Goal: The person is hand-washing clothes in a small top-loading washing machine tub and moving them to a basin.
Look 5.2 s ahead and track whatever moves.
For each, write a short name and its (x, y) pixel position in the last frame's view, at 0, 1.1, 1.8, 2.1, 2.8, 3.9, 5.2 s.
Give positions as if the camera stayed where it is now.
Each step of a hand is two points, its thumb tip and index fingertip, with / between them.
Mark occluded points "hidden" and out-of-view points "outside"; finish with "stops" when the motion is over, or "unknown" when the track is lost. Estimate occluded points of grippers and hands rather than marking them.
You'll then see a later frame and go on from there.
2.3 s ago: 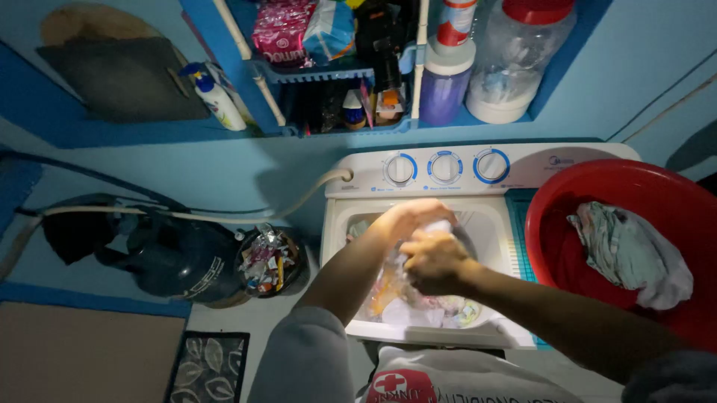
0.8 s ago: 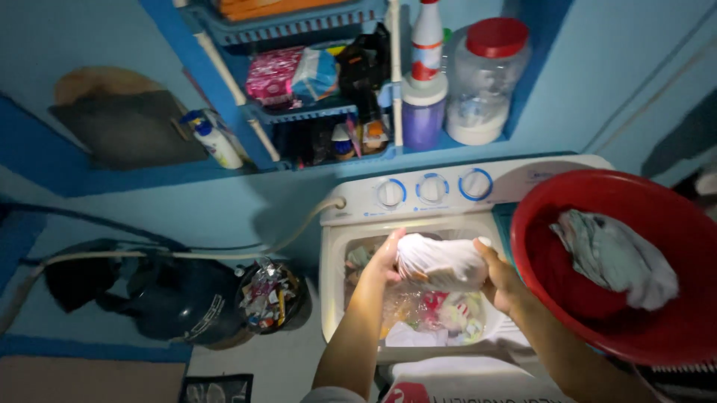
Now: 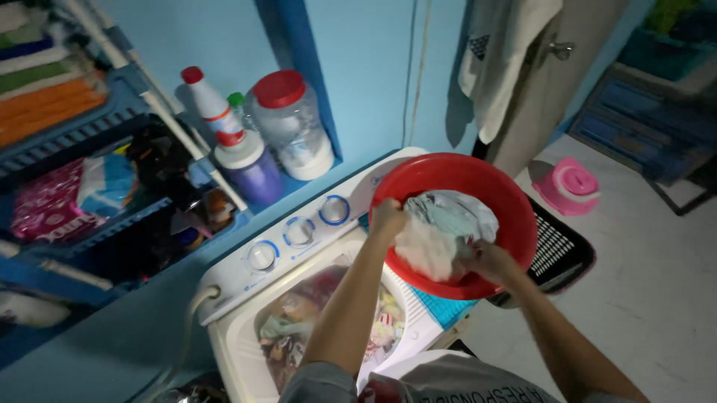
orange and white patterned garment: outside outside (285, 350) (296, 346) (253, 354) outside outside
left hand: (407, 214)/(401, 214) (324, 318)/(326, 318) (340, 357)/(340, 360) (341, 360)/(336, 364) (344, 340)/(347, 335) (293, 325)/(294, 313) (304, 292)/(318, 280)
right hand: (463, 263)/(463, 259) (346, 311)/(344, 302) (334, 332)/(311, 319) (360, 358)/(364, 345) (324, 281)/(329, 281) (352, 276)/(352, 275) (333, 295)/(326, 276)

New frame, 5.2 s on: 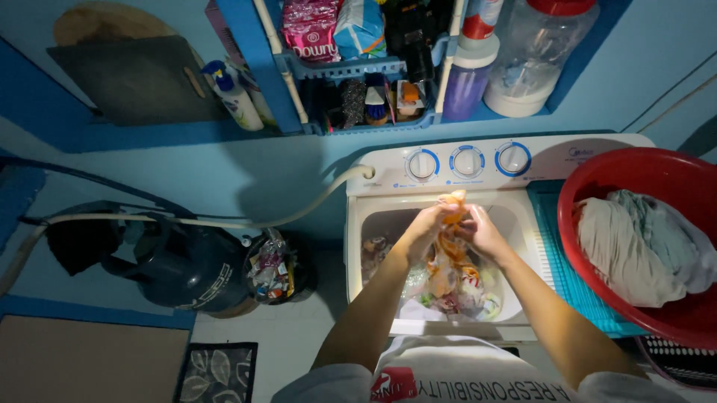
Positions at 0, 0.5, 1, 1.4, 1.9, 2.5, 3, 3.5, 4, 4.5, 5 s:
orange and white patterned garment: (451, 233) (465, 203) (465, 223) (443, 260) (455, 265) (526, 243) (439, 276) (420, 293) (438, 268) (491, 200) (515, 190)
left hand: (454, 207)/(466, 205) (464, 243)/(461, 197) (383, 215)/(381, 218) (385, 258)/(385, 261) (429, 278)/(429, 273) (446, 293)/(451, 291) (408, 267)/(404, 271) (415, 287)/(411, 283) (378, 251)/(379, 258) (442, 134)/(439, 140) (492, 122)/(497, 111)
right hand: (456, 229)/(458, 210) (509, 144)/(498, 141) (558, 154)/(562, 151) (503, 213)/(502, 211) (459, 230)/(454, 233) (593, 186)/(583, 149) (462, 261)/(458, 247) (426, 292)/(435, 279) (481, 239)/(476, 245) (566, 135)/(561, 152) (546, 142)/(548, 108)

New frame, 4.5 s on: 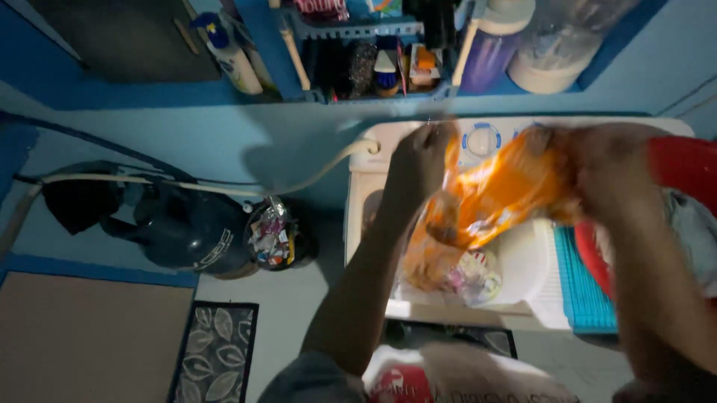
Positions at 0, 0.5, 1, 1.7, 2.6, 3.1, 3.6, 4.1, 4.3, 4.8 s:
orange and white patterned garment: (493, 196) (517, 190) (428, 262) (444, 244) (536, 104) (445, 206) (443, 182) (445, 209) (455, 217) (464, 208)
left hand: (448, 128)/(446, 133) (500, 121)/(506, 109) (433, 285)/(424, 280) (390, 229)/(381, 220) (478, 216)/(462, 184) (447, 184)/(453, 167) (382, 163)/(395, 164) (395, 190)/(429, 185) (419, 186)/(423, 177) (429, 178)/(432, 181)
right hand: (575, 135)/(569, 151) (554, 142)/(560, 106) (428, 282)/(435, 276) (487, 225)/(479, 227) outside (466, 222)/(469, 196) (474, 177)/(476, 166) (474, 207)/(464, 194) (484, 237)/(463, 211) (485, 187)/(478, 186)

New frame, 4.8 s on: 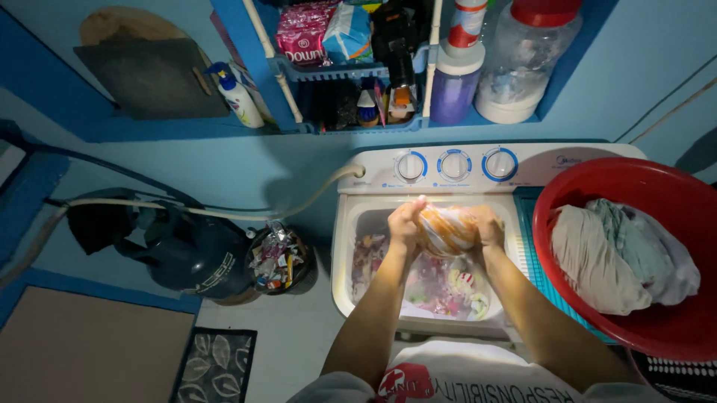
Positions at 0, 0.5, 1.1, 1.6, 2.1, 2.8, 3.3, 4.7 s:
orange and white patterned garment: (450, 228) (423, 224) (437, 242) (432, 232) (512, 200) (650, 215) (660, 192) hidden
pink multicolored printed garment: hidden hidden hidden hidden hidden hidden (406, 237) (381, 269)
left hand: (418, 202)/(421, 205) (451, 215)/(458, 218) (450, 233)/(450, 231) (415, 196)/(421, 206) (477, 141)/(478, 162) (619, 178)/(616, 182) (639, 155)/(631, 170) (381, 279)/(377, 277)
right hand: (467, 208)/(462, 207) (410, 253)/(418, 257) (409, 242)/(412, 242) (457, 213)/(437, 220) (567, 209)/(544, 190) (677, 231)/(647, 240) (681, 188)/(704, 201) (388, 299)/(391, 283)

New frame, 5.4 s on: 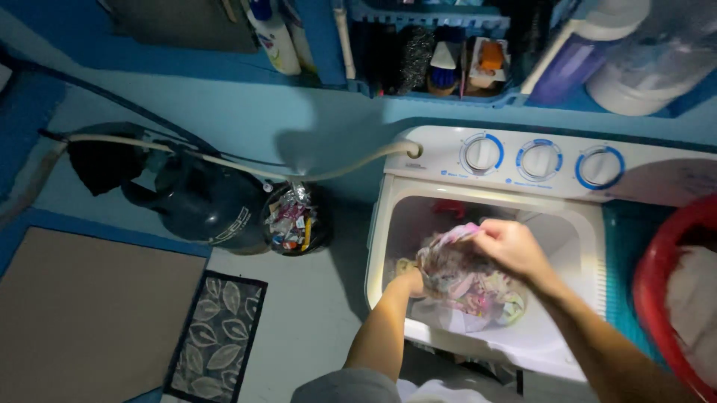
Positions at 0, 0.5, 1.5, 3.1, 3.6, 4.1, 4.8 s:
pink multicolored printed garment: (446, 257) (494, 245) (503, 251) (522, 220) (620, 166) (451, 281) (662, 130)
left hand: (438, 302)/(418, 263) (455, 260)/(453, 247) (444, 204)/(451, 198) (502, 170)/(497, 167) (606, 125)/(624, 58) (447, 283)/(432, 250) (495, 249)/(483, 234)
right hand: (477, 236)/(480, 243) (538, 233)/(533, 221) (582, 250)/(571, 228) (586, 203)/(576, 181) unknown

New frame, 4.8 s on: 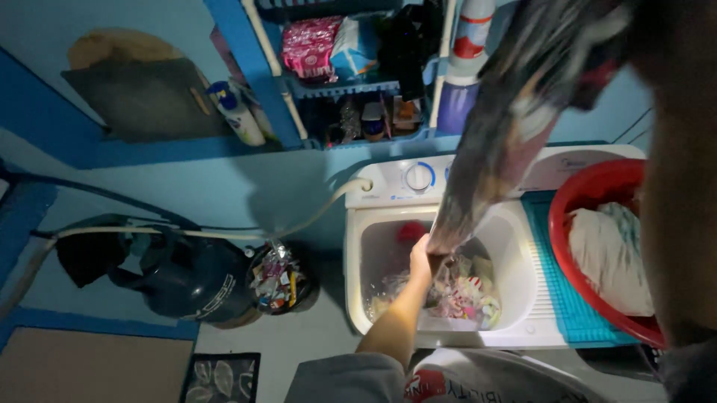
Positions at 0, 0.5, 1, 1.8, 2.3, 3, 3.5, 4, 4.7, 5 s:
pink multicolored printed garment: (510, 123) (445, 232) (432, 213) (445, 268) (448, 256) (442, 245) (453, 264) (432, 272) (445, 235) (513, 210)
left hand: (452, 252)/(440, 243) (450, 197)/(449, 199) (392, 194)/(396, 192) (400, 243)/(412, 239) (460, 245)/(451, 233) (456, 231)/(456, 243) (461, 252)/(453, 248) (441, 254)/(432, 253) (410, 209)/(429, 222) (459, 166)/(485, 185)
right hand: (612, 52)/outside (474, 233)/(478, 224) (465, 212)/(456, 209) (477, 299)/(465, 277) (470, 238)/(447, 254) (437, 280)/(443, 284) (415, 291)/(417, 290) (430, 302)/(432, 296) (479, 226)/(481, 226) (562, 208)/(565, 204)

